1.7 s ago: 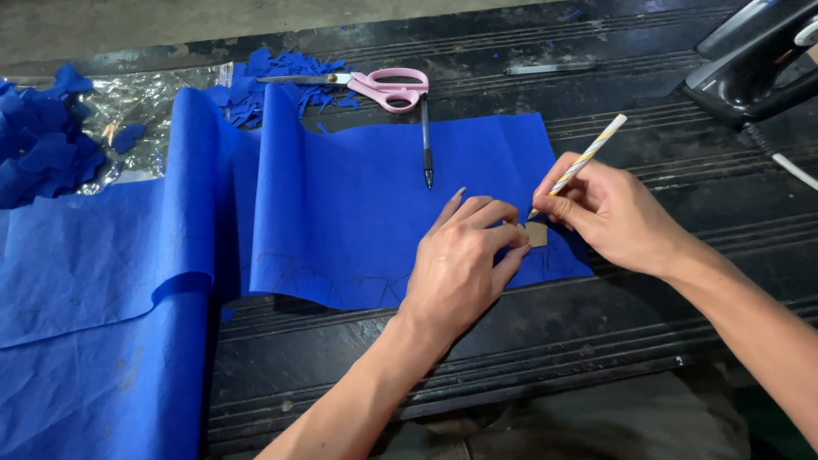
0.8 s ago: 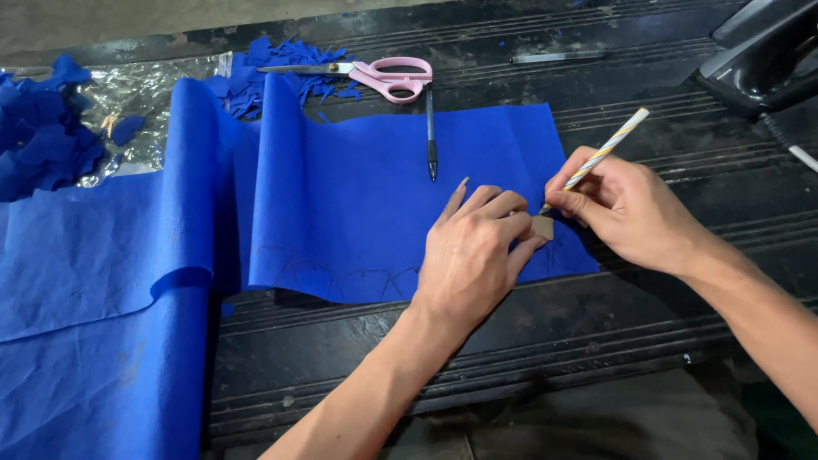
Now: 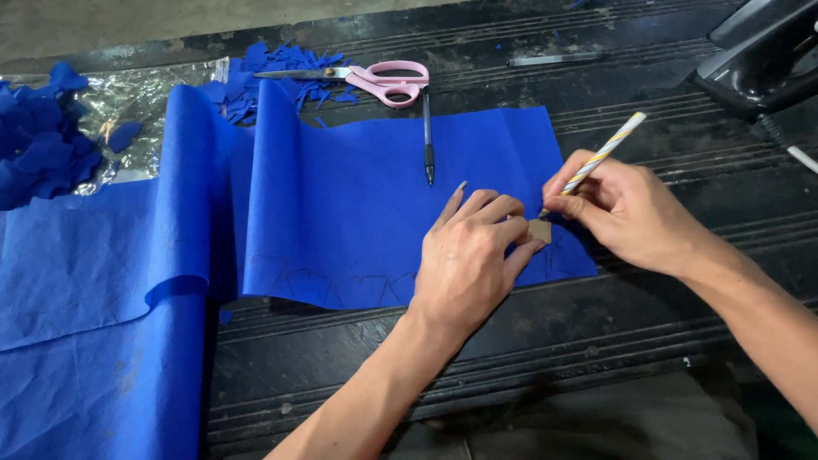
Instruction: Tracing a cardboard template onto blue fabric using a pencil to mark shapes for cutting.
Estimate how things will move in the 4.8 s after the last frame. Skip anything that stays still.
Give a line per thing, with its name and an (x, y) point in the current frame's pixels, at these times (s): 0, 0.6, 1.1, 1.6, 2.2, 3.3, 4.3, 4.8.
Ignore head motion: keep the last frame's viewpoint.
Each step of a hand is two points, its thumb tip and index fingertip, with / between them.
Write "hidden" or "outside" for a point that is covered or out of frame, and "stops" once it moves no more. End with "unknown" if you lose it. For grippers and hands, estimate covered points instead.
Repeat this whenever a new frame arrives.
yellow and white striped pencil: (592, 165) (585, 167) (592, 164) (583, 167) (603, 164) (633, 198) (620, 220) (626, 183)
left hand: (543, 241)/(521, 246) (543, 240)/(525, 242) (544, 238)/(521, 246) (543, 240)/(524, 243) (543, 240)/(522, 243) (546, 239)/(522, 246) (562, 253)/(554, 233) (541, 270)/(542, 249)
right hand: (551, 201)/(544, 200) (542, 202)/(538, 204) (549, 202)/(546, 201) (542, 204)/(539, 202) (560, 200)/(555, 199) (571, 209)/(561, 192) (556, 240)/(555, 211) (572, 191)/(550, 175)

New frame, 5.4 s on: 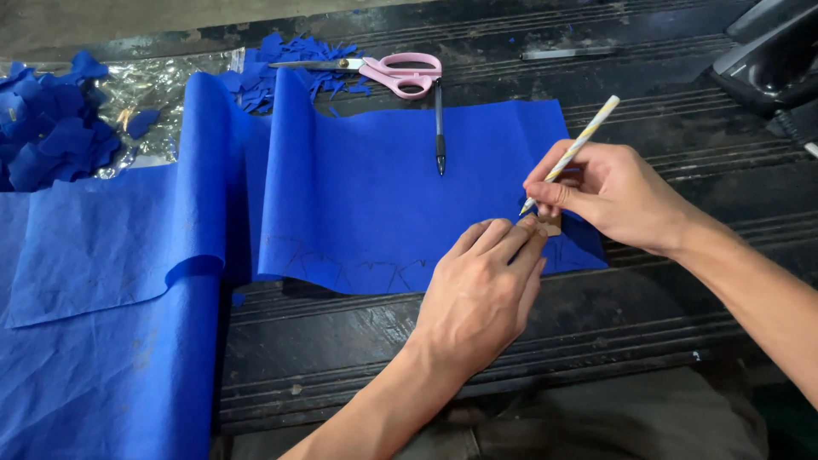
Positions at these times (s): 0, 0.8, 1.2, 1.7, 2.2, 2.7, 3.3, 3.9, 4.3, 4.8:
yellow and white striped pencil: (569, 155) (555, 163) (559, 162) (572, 153) (567, 155) (562, 161) (555, 163) (593, 155) (620, 217) (614, 217)
left hand: (543, 259)/(547, 230) (537, 249)/(544, 232) (539, 249)/(546, 231) (538, 248)/(540, 240) (538, 248)/(541, 239) (538, 249)/(545, 232) (540, 248)/(547, 231) (540, 251)/(542, 240) (532, 221)/(552, 229) (536, 213)/(535, 204)
right hand: (529, 190)/(527, 193) (523, 201)/(522, 204) (527, 199)/(524, 201) (539, 189)/(534, 190) (534, 193)/(530, 193) (526, 198)/(526, 201) (523, 201)/(523, 202) (551, 187)/(543, 189) (568, 221)/(570, 197) (565, 223)/(567, 193)

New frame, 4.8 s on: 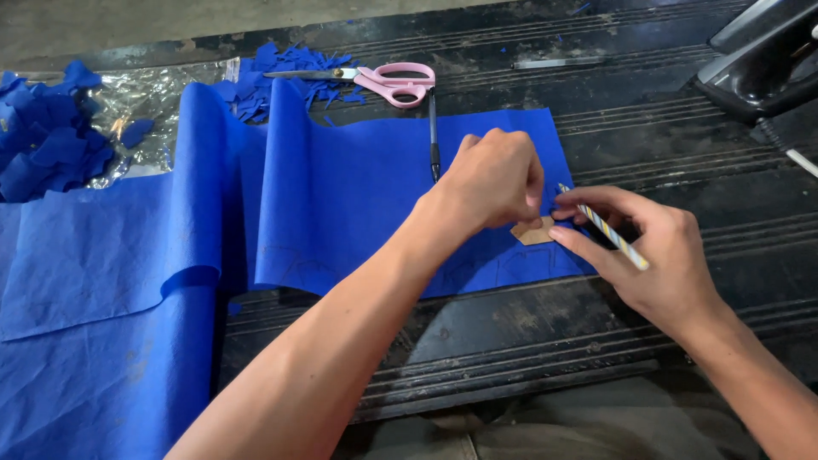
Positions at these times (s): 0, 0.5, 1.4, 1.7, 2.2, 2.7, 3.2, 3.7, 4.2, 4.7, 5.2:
yellow and white striped pencil: (603, 227) (646, 231) (565, 268) (572, 272) (574, 272) (574, 272) (580, 286) (600, 276) (669, 245) (645, 224) (579, 196)
small brown cardboard template: (534, 231) (534, 231) (534, 230) (534, 231) (533, 230) (534, 230) (533, 231) (532, 232) (527, 225) (491, 203) (488, 204)
left hand: (527, 223)/(526, 214) (529, 234)/(530, 213) (532, 225)/(529, 214) (531, 224)/(530, 213) (530, 222)/(529, 213) (528, 218)/(529, 213) (528, 225)/(528, 212) (532, 225)/(529, 212) (536, 235)/(521, 206) (489, 217)/(485, 200) (483, 218)/(481, 194)
right hand: (555, 234)/(557, 204) (597, 216)/(586, 194) (522, 252)/(531, 254) (525, 254)/(536, 257) (525, 253)/(538, 256) (528, 249)/(542, 263) (537, 260)/(556, 271) (553, 246)/(559, 263) (617, 216)/(619, 209) (573, 219)/(576, 212) (522, 226)/(534, 220)

